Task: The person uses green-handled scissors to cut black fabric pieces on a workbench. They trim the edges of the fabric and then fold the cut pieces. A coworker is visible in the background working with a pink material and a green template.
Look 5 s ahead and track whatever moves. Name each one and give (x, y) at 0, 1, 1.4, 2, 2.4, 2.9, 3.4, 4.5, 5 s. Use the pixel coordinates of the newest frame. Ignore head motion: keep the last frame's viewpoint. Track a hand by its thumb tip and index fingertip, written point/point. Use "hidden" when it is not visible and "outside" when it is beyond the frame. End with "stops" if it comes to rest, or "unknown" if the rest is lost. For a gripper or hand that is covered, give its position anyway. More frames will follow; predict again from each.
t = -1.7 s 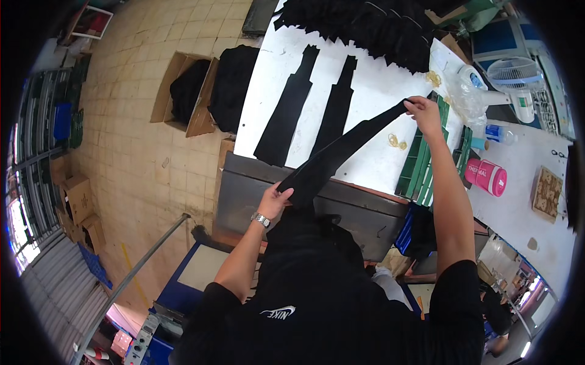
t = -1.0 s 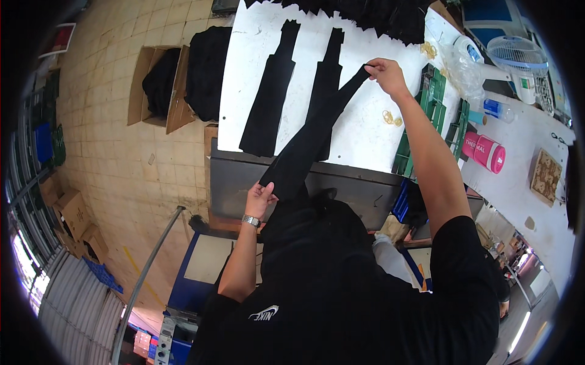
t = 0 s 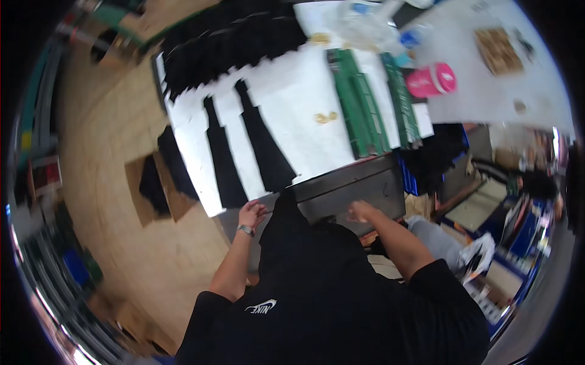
green metal cutting die: hidden (360, 320) (360, 320) (361, 317) (349, 308) (357, 320) (381, 317) stops
green metal cutting die: hidden (315, 358) (315, 358) (315, 358) (315, 358) (321, 357) outside (382, 345) (389, 333)
left hand: (258, 204)/(258, 201) (382, 280)/(380, 278) (378, 324)/(377, 322) (357, 343)/(354, 336) (352, 329)/(347, 329) (356, 339)/(353, 338) (380, 335)/(376, 333) (387, 335)/(384, 333) (389, 333)/(387, 331)
right hand: (347, 218)/(352, 213) (322, 347)/(319, 349) (313, 343)/(307, 347) (323, 363)/(320, 361) outside/(316, 361) (319, 364)/(317, 360) outside (372, 352)/(370, 348) (382, 339)/(383, 335)

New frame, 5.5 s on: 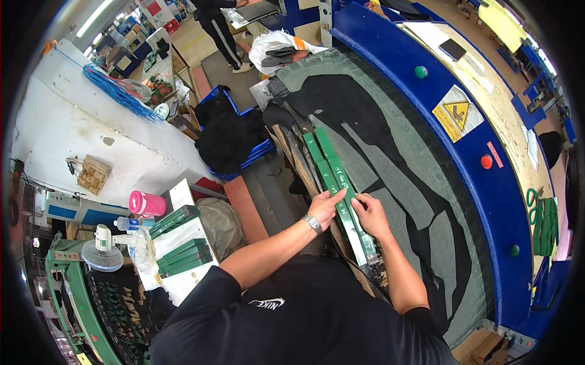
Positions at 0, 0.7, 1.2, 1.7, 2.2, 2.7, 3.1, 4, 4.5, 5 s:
green metal cutting die: (335, 193) (333, 195) (339, 188) (337, 194) (335, 193) (334, 194) (333, 193) (334, 197) (277, 207) (213, 260)
green metal cutting die: (346, 190) (343, 193) (352, 187) (347, 191) (346, 190) (350, 189) (345, 188) (345, 192) (288, 199) (214, 251)
left hand: (343, 191)/(344, 192) (340, 193)/(341, 192) (349, 187)/(352, 186) (343, 190)/(346, 191) (343, 189)/(345, 189) (341, 189)/(343, 191) (341, 190)/(344, 190) (341, 191)/(342, 190) (277, 198)/(280, 195) (213, 256)/(213, 252)
right hand: (354, 201)/(352, 197) (350, 201)/(348, 198) (361, 197)/(360, 189) (354, 200)/(354, 192) (356, 196)/(354, 190) (359, 194)/(355, 188) (355, 194)/(352, 188) (370, 194)/(367, 191) (359, 220)/(359, 217) (360, 224)/(364, 212)

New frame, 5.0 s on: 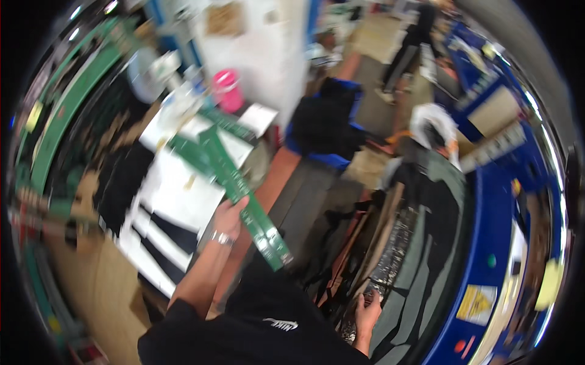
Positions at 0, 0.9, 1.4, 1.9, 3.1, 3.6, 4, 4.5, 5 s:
green metal cutting die: (239, 201) (196, 142) (204, 134) (206, 135) (213, 138) (214, 141) (219, 136) stops
green metal cutting die: (249, 196) (200, 136) (208, 128) (209, 129) (216, 132) (217, 135) (222, 131) stops
left hand: (245, 199)/(246, 196) (210, 143)/(210, 146) (218, 136)/(216, 140) (223, 134)/(225, 138) (224, 139)/(224, 143) (222, 144)/(221, 152) (213, 151)/(211, 142) (263, 123)/(263, 118) (347, 180)/(349, 179)
right hand: (362, 297)/(372, 291) (362, 299)/(383, 299) (362, 302)/(386, 306) (370, 298)/(399, 300) (359, 300)/(382, 310) (355, 297)/(386, 308) (343, 288)/(371, 299) (342, 286)/(359, 296) (423, 355)/(428, 358)

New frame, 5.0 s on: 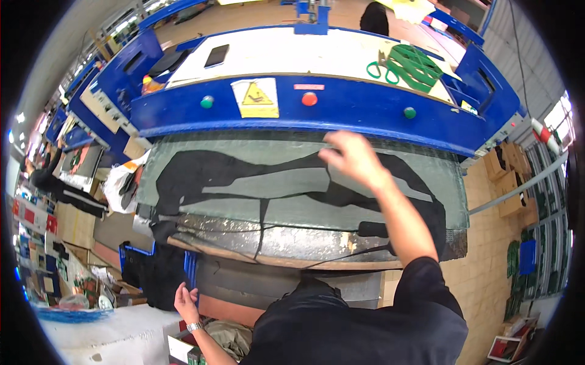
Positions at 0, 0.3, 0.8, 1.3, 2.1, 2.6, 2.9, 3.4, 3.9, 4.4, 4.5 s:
green-handled scissors: (381, 68) (381, 68) (382, 66) (365, 102) (194, 234) (171, 214) (182, 217) (166, 209) (215, 237) (227, 211) (228, 214)
wide black fabric offcut: (203, 171) (203, 171) (203, 171) (203, 171) (214, 176) (215, 175) (217, 175) (217, 174) (214, 173) (209, 174) (206, 173)
left hand: (184, 289)/(184, 283) (199, 290)/(198, 286) (209, 282)/(209, 279) (192, 265)/(191, 261) (176, 186)/(168, 187) (170, 176)/(166, 179) (169, 175)/(165, 178) (171, 177)/(166, 179) (157, 166)/(159, 169) (151, 157)/(152, 159) (149, 160)/(150, 161)
right hand: (325, 156)/(330, 142) (383, 70)/(390, 69) (379, 66)/(386, 67) (360, 121)/(360, 113) (191, 244)/(207, 234) (163, 224)/(190, 213) (172, 225)/(201, 217) (162, 218)/(183, 215) (205, 239)/(221, 241) (226, 208)/(222, 226) (227, 212)/(226, 230)

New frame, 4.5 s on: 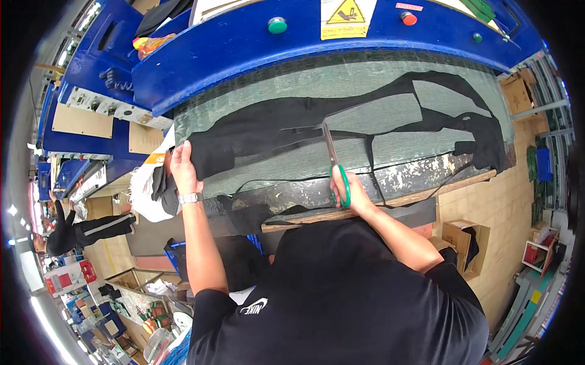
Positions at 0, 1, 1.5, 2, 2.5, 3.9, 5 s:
green-handled scissors: (335, 168) (373, 118) (379, 110) (375, 113) (376, 119) (402, 178) (402, 178)
wide black fabric offcut: (256, 128) (231, 166) (171, 291) (226, 261) stops
left hand: (186, 143)/(188, 144) (164, 206)/(165, 207) (147, 324)/(148, 321) (279, 249)/(280, 248) (273, 250)/(270, 250) (300, 213)/(302, 218) (302, 212)/(308, 213)
right hand: (336, 166)/(334, 187) (363, 109)/(370, 125) (368, 103)/(378, 119) (367, 108)/(376, 121) (368, 121)/(380, 131) (401, 185)/(409, 179) (402, 185)/(411, 178)

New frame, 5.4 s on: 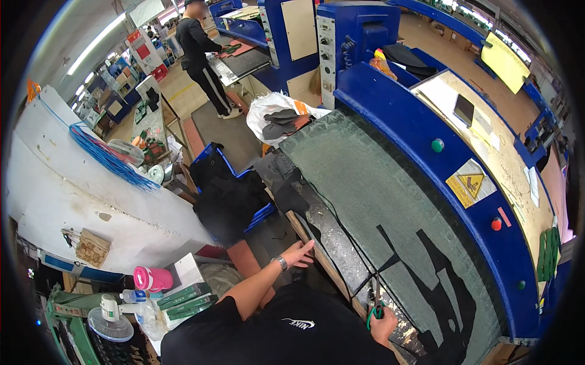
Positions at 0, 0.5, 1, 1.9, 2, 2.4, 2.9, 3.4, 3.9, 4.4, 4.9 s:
green-handled scissors: (377, 306) (377, 306) (376, 305) (376, 304) (376, 305) (380, 309) (384, 327) outside outside outside (505, 353)
black fabric remnant with cutouts: (441, 299) (441, 299) (441, 299) (441, 299) (441, 299) (441, 299) (441, 299) (441, 299) (441, 299) (447, 341) (435, 276)
left hand: (313, 241)/(311, 248) (312, 241)/(310, 248) (313, 241)/(310, 248) (312, 241)/(310, 248) (312, 241)/(310, 247) (315, 241)/(312, 248) (313, 247)/(308, 259) (350, 260)/(344, 264) (454, 304)/(459, 297) (463, 293)/(461, 285) (385, 162)/(373, 156)
right hand: (372, 309)/(380, 313) (371, 309)/(380, 313) (371, 309)/(380, 313) (372, 309)/(380, 312) (372, 308)/(380, 312) (376, 309)/(383, 313) (381, 325)/(390, 327) outside outside outside (499, 350)/(503, 348)

